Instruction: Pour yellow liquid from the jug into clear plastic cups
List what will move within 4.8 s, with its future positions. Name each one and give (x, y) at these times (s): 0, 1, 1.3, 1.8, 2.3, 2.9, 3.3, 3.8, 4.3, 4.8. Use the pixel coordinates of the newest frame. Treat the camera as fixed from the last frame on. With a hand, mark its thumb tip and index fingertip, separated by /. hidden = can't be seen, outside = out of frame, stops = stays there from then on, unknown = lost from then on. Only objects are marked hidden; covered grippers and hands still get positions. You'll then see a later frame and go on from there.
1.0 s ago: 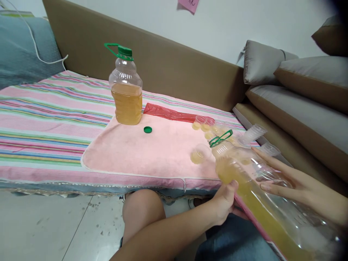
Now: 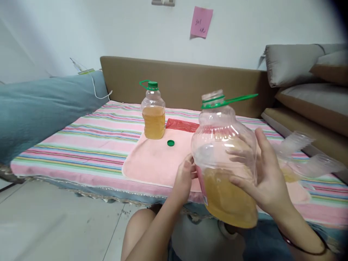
open plastic jug with green handle: (225, 165) (151, 136) (151, 131) stops
clear plastic cup: (225, 167) (225, 167) (225, 167) (225, 167) (226, 165) (221, 148) (223, 135) stops
left hand: (188, 156)/(203, 153) (133, 152)/(134, 149) (130, 151)/(125, 150) (212, 166)/(208, 151) (230, 169)/(211, 148) (228, 148)/(215, 133) (228, 139)/(219, 127) (228, 141)/(218, 128) (232, 155)/(226, 146) (232, 161)/(222, 167)
right hand: (227, 174)/(258, 130) (151, 148)/(169, 123) (159, 148)/(178, 119) (257, 161)/(259, 154) (242, 165)/(236, 165) (243, 164)/(237, 162) (244, 167)/(238, 166) (248, 167)/(241, 168) (267, 163)/(256, 163) outside

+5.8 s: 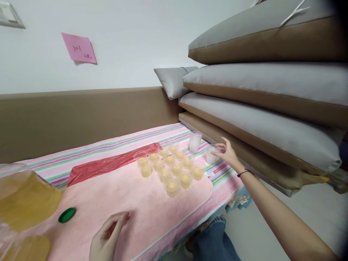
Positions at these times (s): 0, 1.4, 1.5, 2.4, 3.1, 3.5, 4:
open plastic jug with green handle: (19, 246) (19, 246) (19, 246) (19, 246) (42, 239) (45, 242) (93, 241)
clear plastic cup: (213, 153) (138, 226) (137, 226) (129, 238) (129, 238) (129, 238) hidden
left hand: (126, 216)/(128, 219) outside outside outside unknown
right hand: (213, 147)/(220, 138) (136, 235)/(147, 195) (137, 235)/(146, 196) outside/(106, 215) outside/(8, 231) outside/(17, 225) unknown

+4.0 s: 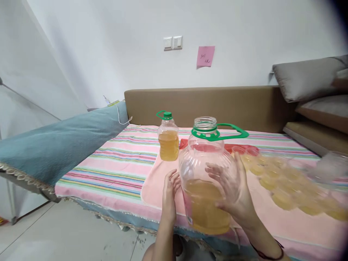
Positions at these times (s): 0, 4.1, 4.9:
open plastic jug with green handle: (208, 181) outside outside
left hand: (168, 177)/(176, 170) outside outside
right hand: (216, 203)/(235, 154) outside/(347, 218) outside

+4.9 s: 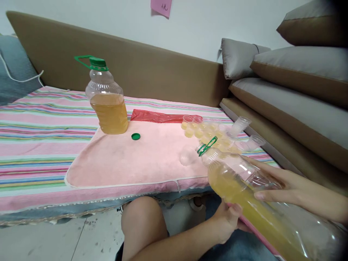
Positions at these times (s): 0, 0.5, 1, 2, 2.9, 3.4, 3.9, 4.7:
open plastic jug with green handle: (262, 205) (259, 203) (257, 202) (255, 200) stops
left hand: (238, 207)/(251, 196) (237, 205)/(250, 193) (239, 203)/(247, 191) (236, 199)/(245, 188) (235, 200)/(246, 189) (237, 200)/(246, 190) stops
right hand: (253, 191)/(238, 159) (250, 190)/(235, 158) (250, 188)/(236, 159) (248, 186)/(234, 158) (248, 187)/(233, 158) (245, 184)/(231, 160) (246, 185)/(232, 159) (248, 185)/(235, 154)

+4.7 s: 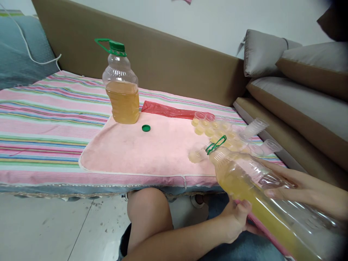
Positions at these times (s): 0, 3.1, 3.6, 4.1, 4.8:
open plastic jug with green handle: (269, 202) (267, 200) (267, 199) (260, 195) (200, 178)
left hand: (249, 202)/(260, 196) (249, 199)/(255, 194) (246, 198)/(257, 190) (240, 187)/(239, 166) (185, 199)/(182, 156)

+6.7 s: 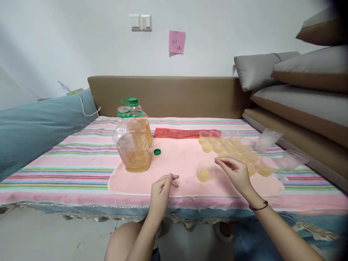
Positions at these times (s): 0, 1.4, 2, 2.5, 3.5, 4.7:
clear plastic cup: (204, 173) (214, 151) stops
left hand: (171, 173)/(178, 187) (217, 155)/(209, 147) (217, 154)/(210, 147) (218, 155)/(206, 145) (211, 159)/(207, 169) (195, 156)/(190, 157)
right hand: (218, 162)/(217, 162) (224, 169)/(221, 165) (226, 172)/(223, 168) (225, 172)/(221, 169) (267, 164)/(262, 163) (292, 147)/(294, 143)

